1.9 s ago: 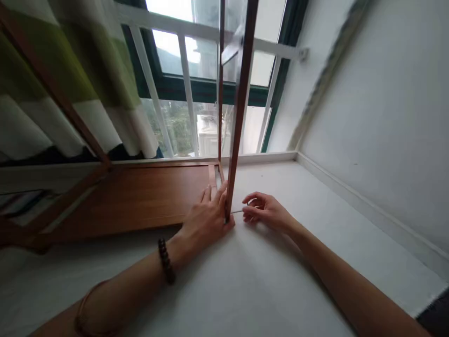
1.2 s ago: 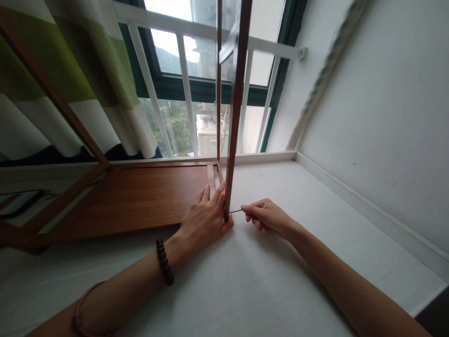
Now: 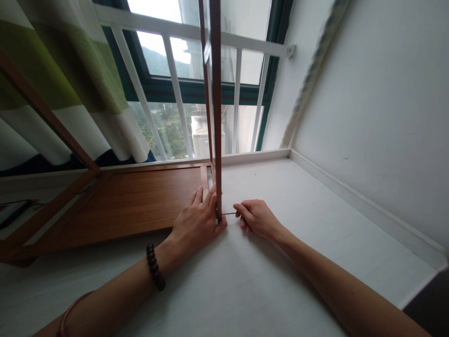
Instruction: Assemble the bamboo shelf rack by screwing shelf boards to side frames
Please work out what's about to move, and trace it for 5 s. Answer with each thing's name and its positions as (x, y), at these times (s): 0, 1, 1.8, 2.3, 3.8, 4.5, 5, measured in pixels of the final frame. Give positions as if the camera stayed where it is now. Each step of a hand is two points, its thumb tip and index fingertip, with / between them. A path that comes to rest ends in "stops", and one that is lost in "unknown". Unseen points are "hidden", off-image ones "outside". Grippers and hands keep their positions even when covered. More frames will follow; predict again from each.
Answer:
left hand: (223, 215)/(224, 197) (210, 216)/(223, 200) stops
right hand: (234, 204)/(237, 220) (233, 203)/(235, 221) (238, 213)/(235, 203) (237, 213)/(239, 223) (238, 216)/(232, 206) (237, 221)/(231, 214) (234, 203)/(232, 215)

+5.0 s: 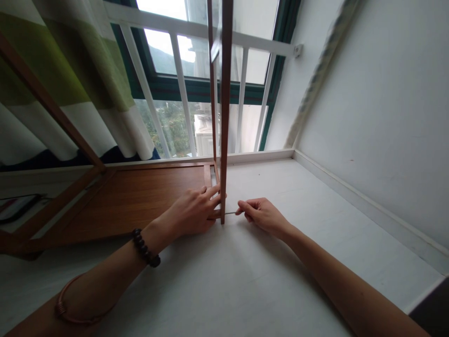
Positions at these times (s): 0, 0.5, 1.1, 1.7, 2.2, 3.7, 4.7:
right hand: (238, 203)/(236, 215) (240, 203)/(237, 206) (241, 214)/(236, 206) (240, 211)/(236, 212) (239, 212)/(234, 216) (242, 206)/(234, 203) (238, 208)/(237, 210)

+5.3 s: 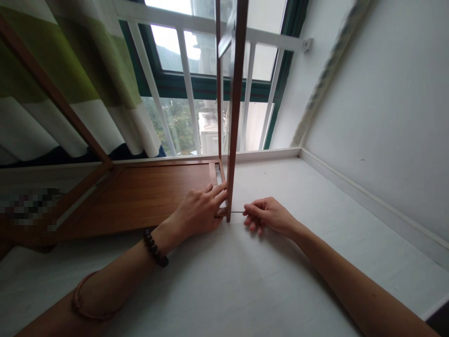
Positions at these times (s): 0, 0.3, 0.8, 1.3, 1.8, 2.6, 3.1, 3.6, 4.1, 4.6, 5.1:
metal hex key: (239, 212) (240, 211) hidden hidden hidden hidden hidden hidden hidden hidden (253, 216)
left hand: (219, 211)/(230, 196) (218, 212)/(231, 191) (226, 218)/(224, 216) (225, 216)/(222, 219) (225, 216)/(220, 219) (228, 217)/(224, 219) unknown
right hand: (243, 206)/(243, 217) (245, 205)/(245, 212) (236, 214)/(234, 215) (235, 214)/(233, 215) (237, 214)/(236, 216) (235, 214)/(235, 217) (233, 211)/(233, 215) (243, 204)/(239, 210) (239, 226)/(222, 220) (241, 222)/(227, 213) (249, 206)/(242, 205)

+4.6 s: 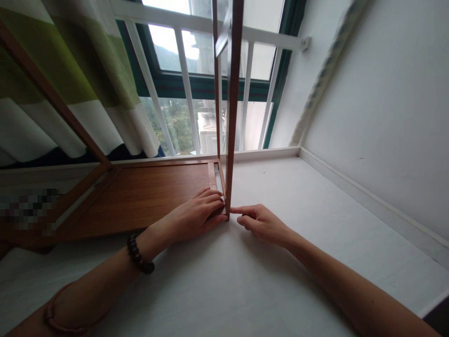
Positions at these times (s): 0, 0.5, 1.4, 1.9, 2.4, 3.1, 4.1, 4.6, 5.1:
metal hex key: hidden (252, 216) (237, 208) stops
left hand: (226, 218)/(228, 216) (224, 219)/(229, 189) (231, 214)/(232, 200) (231, 214)/(233, 201) (230, 214)/(233, 201) (231, 213)/(233, 198) (230, 211)/(231, 200) stops
right hand: (240, 222)/(226, 213) (248, 206)/(241, 205) (245, 201)/(240, 207) (245, 205)/(240, 198) (247, 199)/(241, 204) (247, 209)/(243, 201) (251, 215)/(245, 203) (243, 200)/(243, 204) (248, 205)/(242, 199)

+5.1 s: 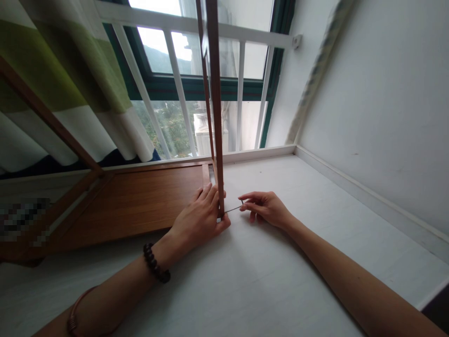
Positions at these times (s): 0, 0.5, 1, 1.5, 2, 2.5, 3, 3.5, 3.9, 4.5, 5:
metal hex key: (235, 208) (235, 208) (234, 209) (246, 203) (239, 215) (233, 227) (261, 210) (273, 211) (283, 213) hidden hidden
bamboo rack with side frames and one shelf: (140, 197) (139, 197) (141, 196) (144, 194) (140, 199) (153, 198) (186, 193) (216, 185) (211, 183) (215, 185) (215, 186)
left hand: (225, 214)/(227, 205) (225, 213)/(227, 203) (226, 214)/(228, 196) (184, 226)/(188, 198) outside (46, 256)/(59, 258) (89, 253)/(109, 247) (141, 237)/(153, 234) (147, 240)/(153, 228) (133, 246)/(147, 233) (141, 250)/(148, 238)
right hand: (244, 205)/(238, 200) (240, 206)/(244, 218) (240, 203)/(248, 218) (251, 202)/(252, 203) (230, 216)/(231, 215) (236, 218)/(231, 210) (263, 204)/(257, 206) (276, 196)/(281, 191) (281, 205)/(279, 203) (170, 257)/(168, 252) (171, 254)/(168, 256)

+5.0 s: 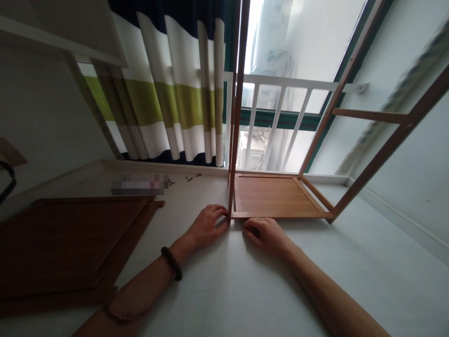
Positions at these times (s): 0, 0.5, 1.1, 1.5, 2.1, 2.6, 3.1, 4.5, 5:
loose bamboo shelf board: (67, 243) (67, 243) (67, 243) (67, 243) (67, 243) (67, 243) (67, 243) (105, 232) (115, 185)
left hand: (228, 224)/(230, 218) (227, 222)/(230, 218) (223, 221)/(228, 217) (222, 220)/(228, 218) (218, 217)/(219, 218) (216, 219)/(216, 219) (218, 230)/(216, 222) (99, 215)/(55, 224) (78, 173)/(79, 191)
right hand: (249, 233)/(244, 234) (242, 236)/(237, 237) (240, 233)/(236, 236) (241, 232)/(236, 234) (244, 228)/(241, 231) (244, 230)/(242, 235) (253, 220)/(253, 231) (168, 218)/(170, 223) (170, 190)/(166, 201)

